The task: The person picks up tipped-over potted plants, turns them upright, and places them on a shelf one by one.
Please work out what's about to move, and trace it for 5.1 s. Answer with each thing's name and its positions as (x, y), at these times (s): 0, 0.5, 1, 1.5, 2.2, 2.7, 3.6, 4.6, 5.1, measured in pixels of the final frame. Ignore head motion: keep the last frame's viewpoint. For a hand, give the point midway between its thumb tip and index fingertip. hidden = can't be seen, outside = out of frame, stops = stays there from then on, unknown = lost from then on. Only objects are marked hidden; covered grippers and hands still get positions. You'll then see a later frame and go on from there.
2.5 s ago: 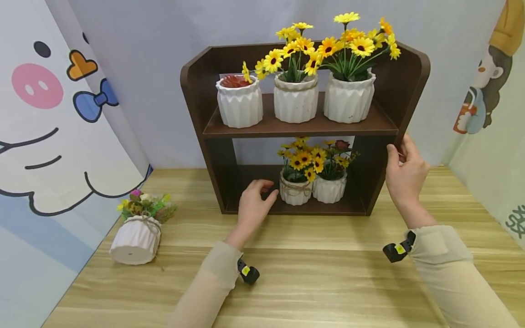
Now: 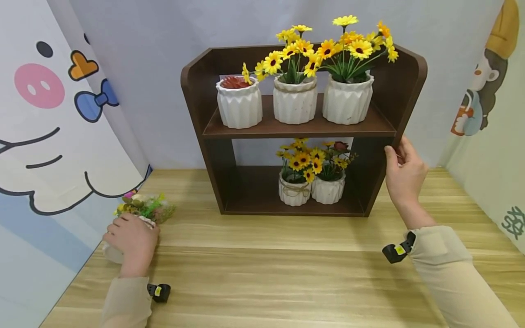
white pot of multicolored flowers: (136, 228) (151, 222) (170, 210) (170, 206) (167, 205) (165, 205) (173, 211) (227, 210) (251, 203)
left hand: (144, 219) (153, 215) (171, 206) (171, 203) (165, 205) (169, 204) (175, 210) (224, 210) (246, 203)

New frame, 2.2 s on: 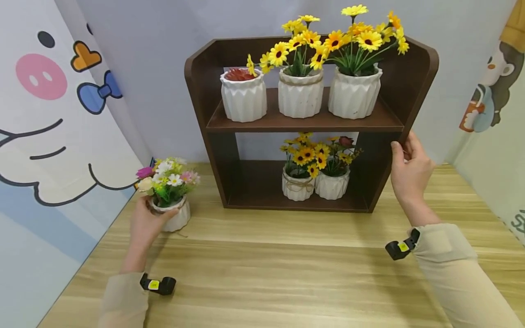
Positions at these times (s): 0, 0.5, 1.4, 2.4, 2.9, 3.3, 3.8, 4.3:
white pot of multicolored flowers: (170, 199) (168, 199) (176, 205) (230, 205) (254, 198) (257, 188) (259, 181) hidden
left hand: (168, 199) (172, 197) (178, 204) (227, 205) (250, 198) (253, 187) (255, 180) unknown

